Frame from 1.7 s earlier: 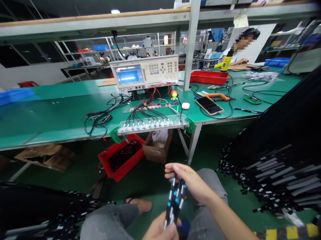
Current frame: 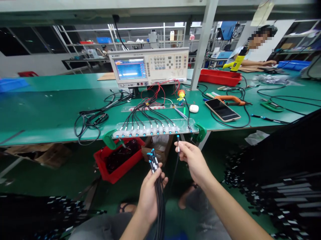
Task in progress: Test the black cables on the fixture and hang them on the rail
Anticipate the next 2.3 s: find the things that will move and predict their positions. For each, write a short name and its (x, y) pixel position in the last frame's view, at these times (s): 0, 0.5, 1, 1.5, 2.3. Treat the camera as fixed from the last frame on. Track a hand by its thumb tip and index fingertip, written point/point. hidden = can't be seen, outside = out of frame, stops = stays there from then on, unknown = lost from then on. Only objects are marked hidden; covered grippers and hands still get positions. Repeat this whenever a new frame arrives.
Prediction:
left hand: (160, 170)/(161, 164) (167, 167)/(166, 165) (161, 165)/(163, 161) (162, 166)/(162, 165) (156, 166)/(157, 161)
right hand: (178, 142)/(174, 146) (177, 136)/(174, 137) (168, 144)/(165, 145) (171, 138)/(168, 140) (163, 142)/(160, 142)

